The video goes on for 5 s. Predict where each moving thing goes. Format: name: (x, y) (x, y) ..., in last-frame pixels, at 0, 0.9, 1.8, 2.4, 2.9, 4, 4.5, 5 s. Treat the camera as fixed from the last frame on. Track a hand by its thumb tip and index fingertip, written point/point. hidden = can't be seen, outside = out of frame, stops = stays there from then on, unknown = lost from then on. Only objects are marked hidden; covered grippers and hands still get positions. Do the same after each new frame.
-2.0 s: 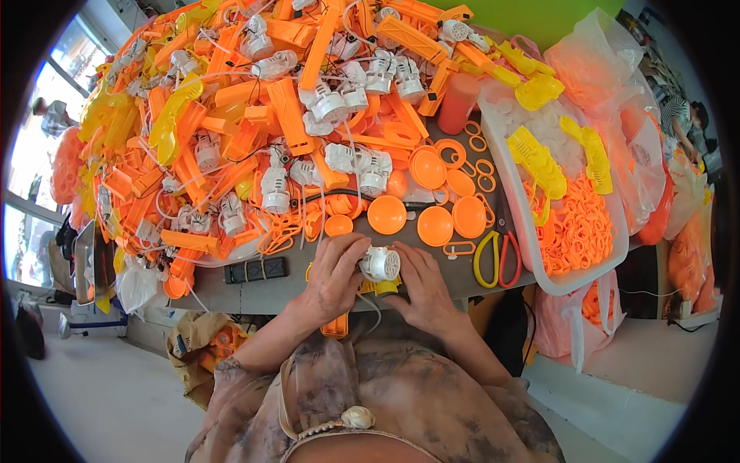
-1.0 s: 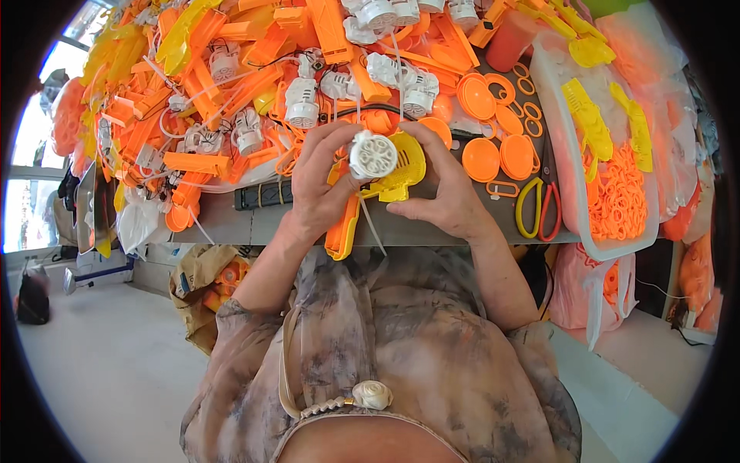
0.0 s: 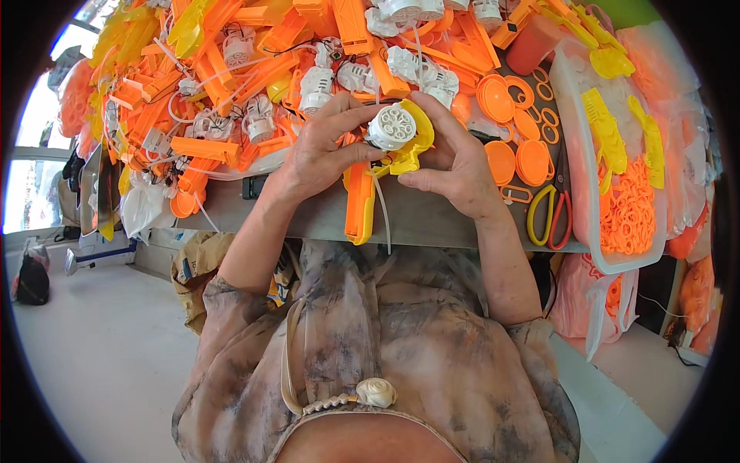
white motor unit with clear tube and orange battery box: (392, 127) (402, 141) (430, 161) (430, 158) (425, 159) (431, 156) stops
yellow toy gun shell half: (405, 150) (404, 168) (426, 182) (424, 181) (401, 181) (392, 170) stops
scissors with yellow and red handles: (552, 201) (552, 201) (552, 201) (552, 201) (552, 201) (552, 201) (549, 200) (548, 230)
left hand: (376, 157)/(387, 110) (381, 167)/(392, 119) (411, 178)/(424, 144) (413, 179)/(417, 142) (399, 208)/(394, 155) (375, 242)/(376, 209) (411, 271)/(422, 246) (417, 267)/(428, 251)
right hand: (401, 180)/(410, 95) (395, 195)/(414, 108) (441, 221)/(462, 189) (395, 259)/(402, 258) (460, 260)/(457, 251) (457, 283)/(461, 277) (543, 220)/(559, 202) (542, 248)/(559, 228)

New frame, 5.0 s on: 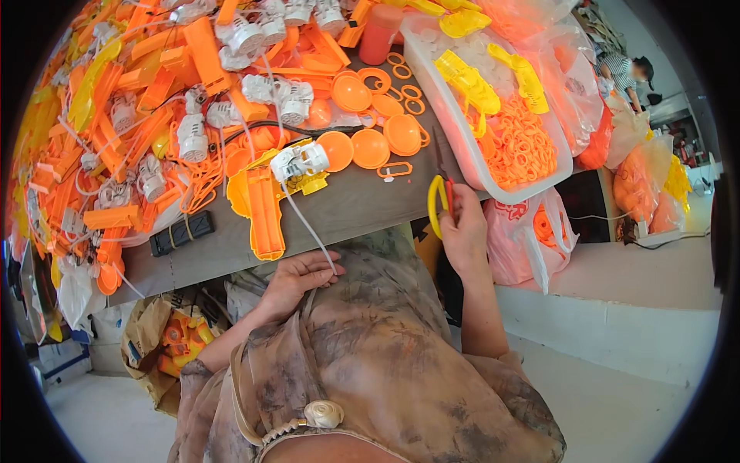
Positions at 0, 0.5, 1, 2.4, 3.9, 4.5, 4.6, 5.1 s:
scissors with yellow and red handles: (443, 193) (396, 276) (380, 283) (384, 287) (433, 160) stops
short piece of clear tube: hidden hidden hidden (333, 273) (323, 287) (117, 319) (109, 312) hidden
left hand: (330, 273)/(337, 256) (330, 267)/(339, 256) (331, 267)/(338, 247) (330, 269)/(337, 253) (314, 297)/(318, 288) (120, 323)/(123, 319) (112, 320)/(116, 316) (84, 293)/(82, 291)
right hand: (445, 212)/(454, 187) (400, 305)/(389, 241) (366, 309)/(367, 268) (369, 305)/(366, 273) (439, 167)/(447, 152) (357, 204)/(350, 194) (362, 198)/(354, 188) (369, 199)/(363, 190)

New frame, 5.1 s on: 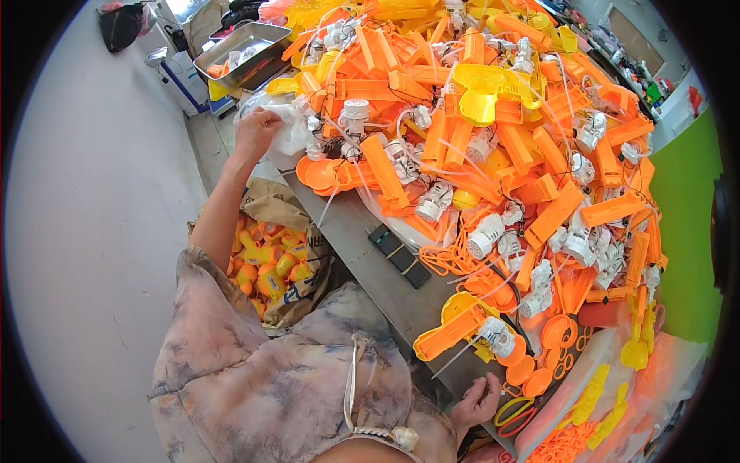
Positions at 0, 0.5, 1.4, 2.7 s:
left hand: (279, 126)/(279, 122) (264, 122)/(265, 117) (435, 346)/(463, 338) (442, 334)/(467, 304)
right hand: (481, 381)/(487, 374) (474, 375)/(480, 371) (461, 386)/(476, 385) unknown

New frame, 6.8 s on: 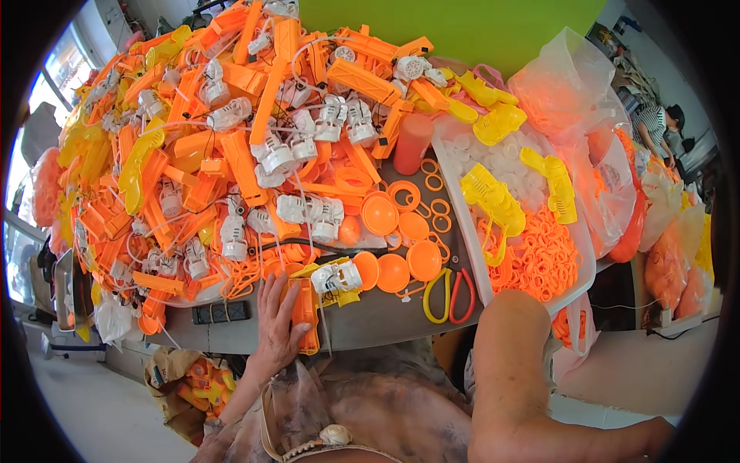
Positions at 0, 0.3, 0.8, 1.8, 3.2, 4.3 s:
left hand: (313, 323)/(296, 283) (313, 324)/(295, 285) (321, 320)/(299, 276) (328, 337)/(314, 300) (352, 325)/(351, 322) (357, 325)/(356, 322)

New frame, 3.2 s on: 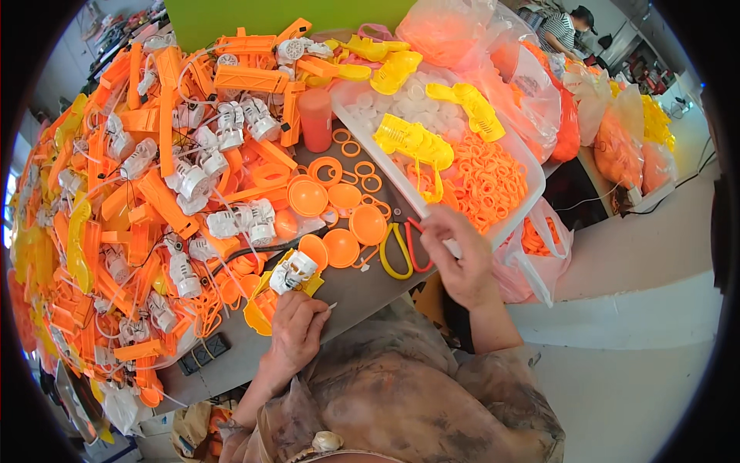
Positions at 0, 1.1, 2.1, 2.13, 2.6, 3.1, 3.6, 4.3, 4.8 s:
left hand: (325, 313)/(321, 310) (329, 311)/(326, 308) (323, 306)/(316, 303) (322, 303)/(315, 301) (318, 308)/(310, 303) (326, 322)/(320, 319) (317, 315)/(312, 313) (303, 310)/(297, 306) (307, 299)/(305, 295)
right hand: (430, 237)/(433, 208) (382, 196)/(377, 181) (315, 206)/(315, 192) (317, 212)/(317, 198) (328, 304)/(327, 294) (343, 317)/(341, 313) (420, 112)/(419, 107) (430, 96)/(428, 95) (348, 267)/(327, 265)

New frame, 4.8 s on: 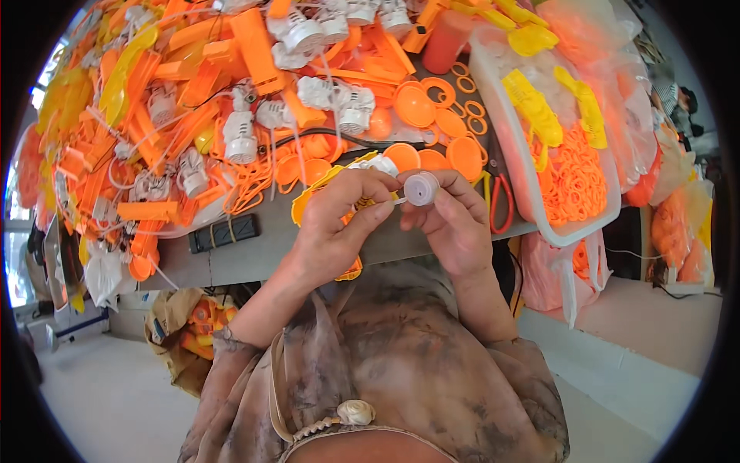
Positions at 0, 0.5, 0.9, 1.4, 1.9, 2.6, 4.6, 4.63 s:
white motor unit with clear tube and orange battery box: (376, 167) (369, 169) (365, 170) (369, 179) (367, 178) (366, 180) (374, 180) (374, 179)
translucent round plastic cap: (421, 189) (397, 190) (389, 198) (383, 218) (394, 222) hidden hidden hidden
left hand: (386, 208)/(386, 203) (377, 208)/(375, 204) (372, 208)/(370, 204) (367, 223)/(368, 219) (386, 243)/(384, 218) (381, 231)/(387, 218) (374, 216)/(386, 199) (373, 215)/(386, 198)
right hand: (445, 192)/(421, 181) (417, 194)/(399, 178) (396, 212)/(390, 174) (380, 237)/(388, 193) (389, 242)/(400, 204) (392, 228)/(395, 225) (397, 215)/(385, 200) (397, 215)/(384, 201)

